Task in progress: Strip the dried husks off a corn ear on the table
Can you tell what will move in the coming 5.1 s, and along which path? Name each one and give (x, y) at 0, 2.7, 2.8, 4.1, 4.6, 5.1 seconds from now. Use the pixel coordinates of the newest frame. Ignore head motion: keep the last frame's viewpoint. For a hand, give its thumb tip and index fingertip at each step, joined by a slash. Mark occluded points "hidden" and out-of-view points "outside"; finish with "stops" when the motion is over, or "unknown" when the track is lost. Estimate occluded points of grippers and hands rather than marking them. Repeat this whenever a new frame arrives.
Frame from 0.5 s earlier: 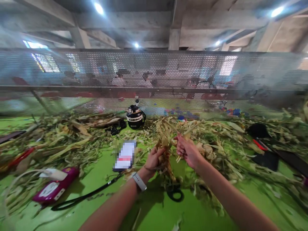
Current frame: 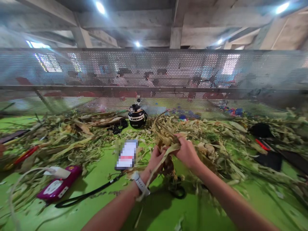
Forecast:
bunch of shredded corn husks: (167, 148) (181, 160) (174, 161) (173, 123) stops
large tan corn husk: (109, 121) (109, 121) (109, 121) hidden (97, 112) (117, 76)
pale green husk strips: hidden (216, 132) (217, 132) (204, 126) hidden hidden
right hand: (168, 148)/(168, 139) (217, 113)/(212, 120) (216, 113)/(212, 119) (202, 120)/(208, 132) unknown

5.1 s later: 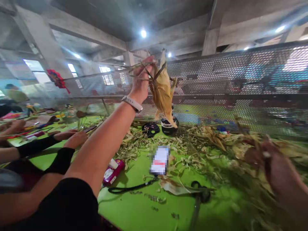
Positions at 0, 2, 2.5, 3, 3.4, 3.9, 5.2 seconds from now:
large tan corn husk: (162, 90) (217, 148) (215, 152) (225, 148) (177, 144) (121, 149) (121, 149)
pale green husk strips: hidden hidden hidden hidden (233, 152) (229, 152) (203, 167)
left hand: (154, 64)/(155, 57) (208, 146)/(209, 145) (204, 144)/(212, 147) (223, 158)/(218, 168) (179, 144)/(185, 147) unknown
right hand: (259, 139)/(257, 150) (221, 151)/(220, 151) (224, 150)/(222, 150) (231, 148)/(230, 148) (228, 147)/(220, 148) (223, 151)/(219, 153) (214, 174)/(216, 189)

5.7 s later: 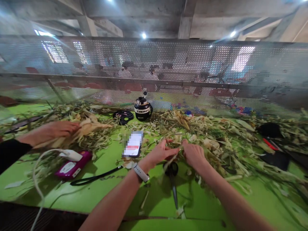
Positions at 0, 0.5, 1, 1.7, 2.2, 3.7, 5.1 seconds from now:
pale green husk strips: (177, 148) (175, 143) (178, 138) (179, 140) (178, 141) (185, 136) (196, 140)
left hand: (178, 148)/(174, 142) (178, 149)/(172, 146) (178, 145)/(172, 138) (178, 152)/(179, 148) unknown
right hand: (187, 150)/(183, 145) (178, 140)/(177, 139) (184, 133)/(189, 142) (184, 136)/(189, 140) (186, 134)/(185, 133) (200, 127)/(201, 130) (209, 126)/(209, 128)

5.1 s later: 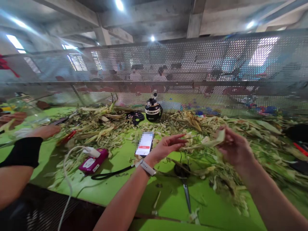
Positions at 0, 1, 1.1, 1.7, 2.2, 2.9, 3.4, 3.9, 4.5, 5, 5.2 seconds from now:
pale green husk strips: (209, 142) (168, 117) (165, 117) (164, 127) (175, 134) (158, 140) (174, 142) (155, 133) (180, 148) (182, 146) (180, 151)
left hand: (184, 146)/(188, 139) (170, 130)/(174, 135) (167, 128)/(172, 134) (170, 133)/(171, 139) (180, 141)/(176, 145) (161, 127)/(166, 132) (175, 135)/(175, 140) (156, 127)/(157, 133) (182, 140)/(176, 146) (182, 142)/(178, 148) (179, 141)/(179, 146)
right hand: (225, 128)/(224, 130) (206, 131)/(204, 131) (200, 133)/(199, 133) (192, 129)/(190, 129) (181, 143)/(182, 143) (202, 139)/(202, 140) (187, 140)/(182, 137) (199, 138)/(193, 145) (178, 151)/(184, 156) (182, 145)/(184, 150) (181, 150)/(183, 154)

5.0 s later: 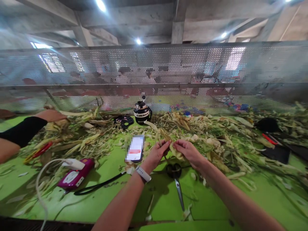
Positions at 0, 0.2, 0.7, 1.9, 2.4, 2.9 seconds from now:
left hand: (172, 142)/(168, 148) (169, 142)/(170, 146) (173, 146)/(169, 149) (174, 154)/(169, 158) (173, 153)/(172, 158) (170, 152)/(171, 154)
right hand: (172, 145)/(175, 149) (171, 149)/(173, 154) (174, 148)/(176, 152) (175, 155)/(177, 159) (177, 155)/(178, 159) (177, 153)/(176, 155)

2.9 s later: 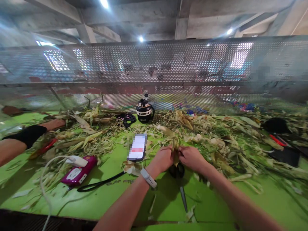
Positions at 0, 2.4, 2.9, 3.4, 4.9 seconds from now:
pale green husk strips: (175, 146) (176, 165) (178, 159) hidden hidden
tapered tan corn husk: hidden (148, 140) (148, 140) hidden (169, 124)
left hand: (173, 152)/(173, 154) (183, 160)/(181, 157) (179, 167)/(178, 160) unknown
right hand: (180, 153)/(179, 154) (188, 148)/(180, 141) (189, 154)/(185, 154) (190, 158)/(187, 158) (197, 150)/(193, 146)

